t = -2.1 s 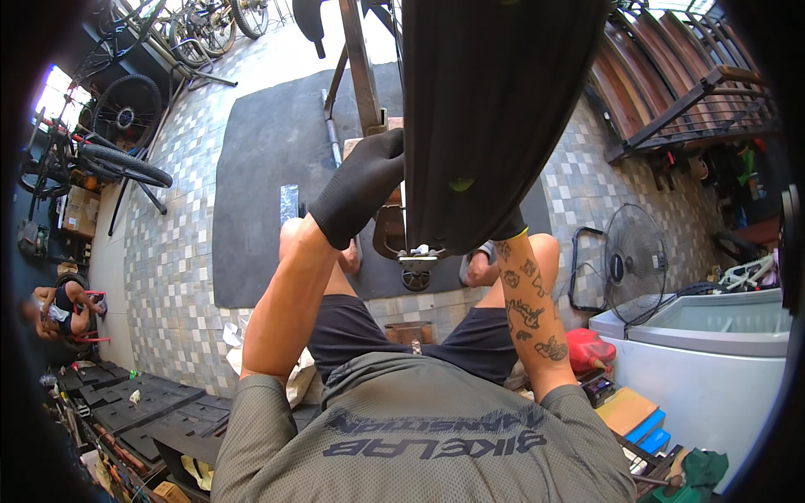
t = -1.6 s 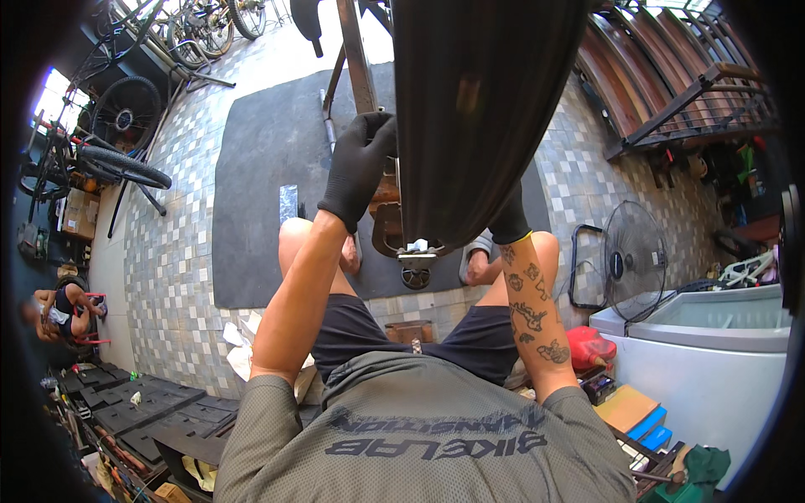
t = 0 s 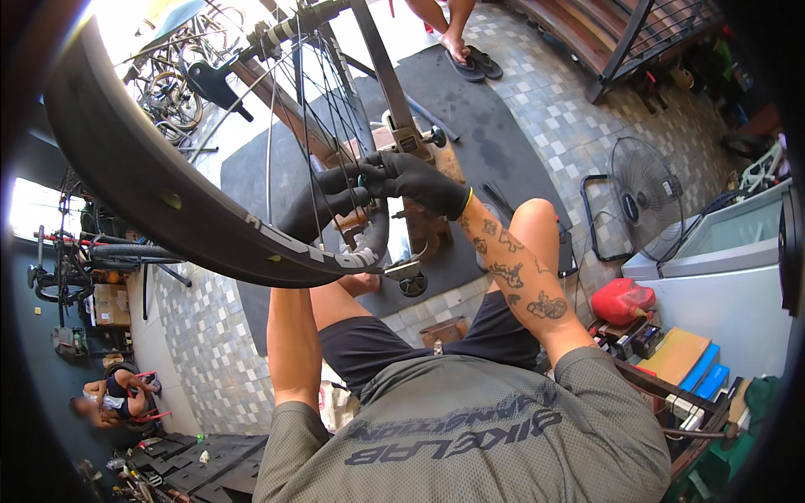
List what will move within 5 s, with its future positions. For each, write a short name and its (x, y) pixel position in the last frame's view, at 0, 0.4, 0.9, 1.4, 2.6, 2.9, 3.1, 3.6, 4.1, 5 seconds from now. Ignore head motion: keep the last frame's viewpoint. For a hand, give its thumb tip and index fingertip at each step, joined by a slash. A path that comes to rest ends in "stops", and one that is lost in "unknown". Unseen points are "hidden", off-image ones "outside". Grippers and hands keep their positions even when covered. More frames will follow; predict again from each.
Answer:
black spoked bicycle wheel: (233, 157) (237, 152) (418, 83) (387, 121) (337, 71) (266, 130) (235, 142) (272, 157) (408, 104) (224, 156)
small green spoke wrench: (362, 180) (360, 174) hidden hidden hidden hidden (395, 146) (407, 162) (393, 166) (370, 172)
left hand: (367, 190)/(375, 176) (374, 177)/(361, 178) (364, 148)/(375, 134) (365, 150)/(372, 138) (371, 200)/(371, 179) (358, 166)/(354, 160) (364, 162)/(362, 147) (361, 151)/(353, 141) (339, 158)/(359, 143) (355, 157)/(360, 152)
right hand: (369, 194)/(354, 174) (378, 194)/(368, 170) (400, 167)/(394, 161) (385, 194)/(387, 182) (389, 205)/(368, 190) (383, 163)/(376, 164) (405, 152)/(396, 151) (418, 168)/(411, 169) (428, 179)/(421, 174) (378, 184)/(376, 178)

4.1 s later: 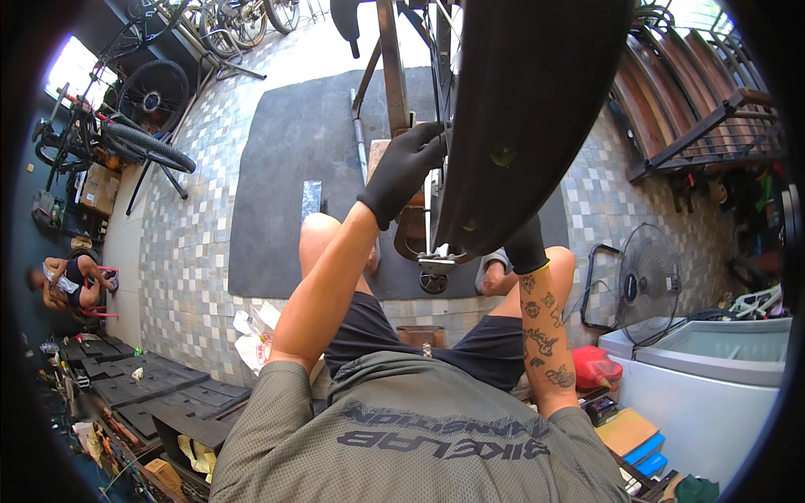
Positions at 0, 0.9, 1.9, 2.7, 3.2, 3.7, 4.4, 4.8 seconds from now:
black spoked bicycle wheel: (518, 119) (322, 76) (316, 61) (324, 99) (326, 94) (322, 74) (526, 110) (524, 125)
small green spoke wrench: (466, 165) (442, 161) hidden (435, 173) (431, 179) (426, 176) hidden hidden
left hand: (438, 136)/(452, 130) (453, 142)/(446, 139) (447, 170)/(429, 171) (431, 123)/(427, 123) (436, 133)/(444, 133) (426, 178)/(435, 170) (442, 139)/(444, 128) (461, 141)/(462, 130)
right hand: (495, 191)/(488, 183) (446, 175)/(444, 168) (442, 190)/(435, 164) (445, 189)/(443, 176) (442, 190)/(434, 170) (436, 190)/(422, 179) (459, 172)/(449, 171) (489, 169)/(481, 160)

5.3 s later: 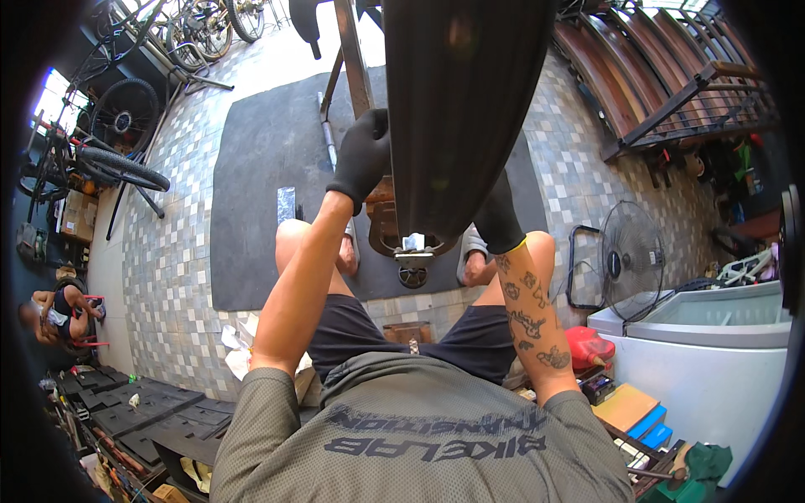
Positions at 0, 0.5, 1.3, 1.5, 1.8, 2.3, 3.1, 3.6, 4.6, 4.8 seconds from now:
black spoked bicycle wheel: (463, 113) (453, 114) (294, 73) (292, 72) (286, 76) (281, 71) (498, 102) (474, 113) (489, 119) (419, 124)
left hand: (397, 125)/(396, 121) (415, 134)/(418, 125) (415, 130)/(411, 121) (411, 130)/(409, 122) (412, 131)/(407, 121) (390, 163)/(397, 158) (410, 133)/(412, 125) (415, 136)/(421, 130) (419, 136)/(418, 124) (424, 137)/(418, 125)
right hand: (451, 166)/(446, 156) (448, 170)/(445, 165) (415, 179)/(415, 177) (412, 178)/(413, 174) (412, 181)/(410, 159) (408, 174)/(392, 150) (468, 155)/(456, 143) (461, 159)/(448, 151) (453, 164)/(441, 159) (449, 159)/(442, 155)

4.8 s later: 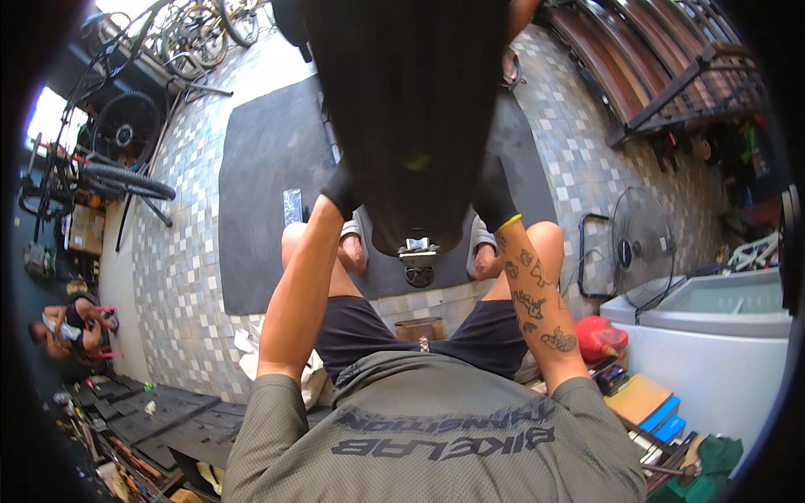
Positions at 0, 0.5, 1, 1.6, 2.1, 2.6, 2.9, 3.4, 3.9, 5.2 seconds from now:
black spoked bicycle wheel: (415, 119) (337, 109) (495, 105) (479, 107) (471, 110) (477, 109) (475, 105) (306, 90) (270, 59) (263, 38)
small green spoke wrench: hidden (445, 160) hidden hidden hidden hidden hidden (458, 192) (452, 186) hidden
left hand: (420, 133)/(415, 120) (417, 126)/(413, 116) (419, 140)/(419, 118) (376, 138)/(363, 125) (380, 134)/(371, 127) (383, 134)/(376, 129) (380, 122)/(380, 117) (366, 113)/(396, 121) (378, 119)/(386, 117) (358, 150)/(373, 141)
right hand: (448, 154)/(442, 149) (451, 168)/(441, 165) (477, 177)/(466, 172) (468, 181)/(456, 176) (467, 182)/(455, 176) (468, 182)/(455, 179) (470, 187)/(456, 184) (465, 192)/(451, 195) (456, 189)/(447, 186) (473, 146)/(475, 157)

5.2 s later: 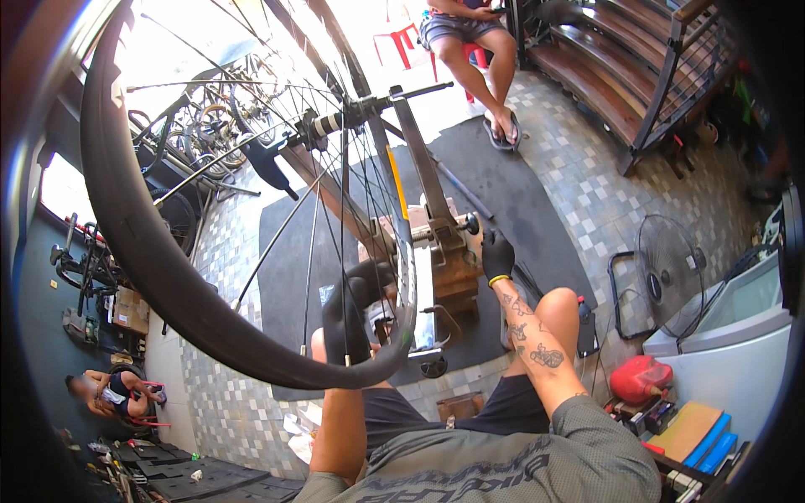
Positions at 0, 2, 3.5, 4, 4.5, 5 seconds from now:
black spoked bicycle wheel: (252, 189) (282, 168) (260, 175) (272, 213) (432, 186) (403, 198)
left hand: (349, 278)/(366, 262) (262, 154)/(268, 145) (261, 155)/(267, 138) (253, 205)/(259, 191) (371, 260)/(385, 246) (388, 271)/(388, 253)
right hand: (479, 228)/(485, 236) (468, 220)/(470, 213) (467, 224)/(470, 221) (481, 239)/(490, 239) (469, 256)/(477, 249) (488, 279)/(486, 276)

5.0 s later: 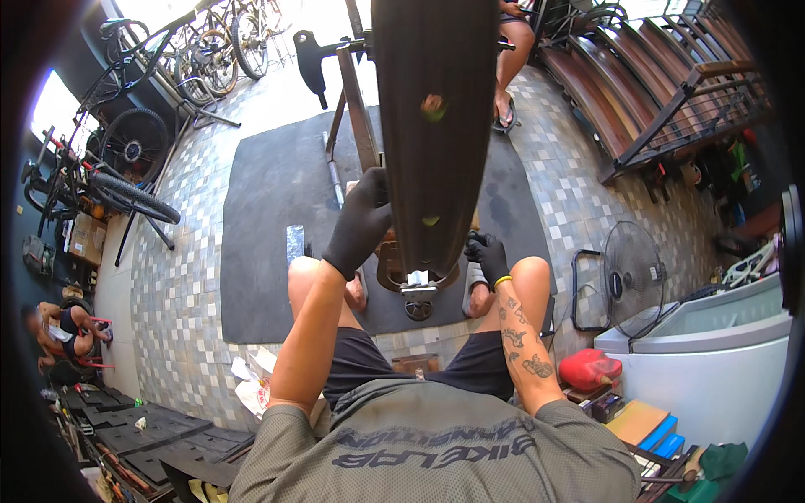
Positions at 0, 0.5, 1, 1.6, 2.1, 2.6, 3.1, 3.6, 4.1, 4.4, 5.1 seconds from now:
black spoked bicycle wheel: (434, 132) (350, 121) (293, 102) (281, 97) (277, 101) (273, 131) (274, 138) (358, 155) (490, 147) (503, 147) (514, 147)
small green spoke wrench: (473, 239) (467, 243) (466, 246) (467, 247) (459, 238) (419, 185) (411, 193) hidden hidden hidden hidden
left hand: (405, 197)/(404, 182) (391, 203)/(393, 192) (358, 169)/(363, 169) (383, 156)/(391, 153) (414, 173)/(407, 158) (411, 174)/(412, 172) (417, 179)/(409, 172) (398, 176)/(401, 168) (419, 195)/(426, 186) (429, 199)/(424, 182) (426, 198)/(412, 194)
right hand: (469, 240)/(468, 237) (466, 244)/(463, 244) (465, 248)/(463, 244) (465, 248)/(465, 245) (459, 238)/(457, 228) (423, 193)/(423, 187) (414, 207)/(413, 197) (418, 206)/(413, 181) (424, 208)/(414, 183) (421, 212)/(409, 183) (426, 211)/(419, 193)

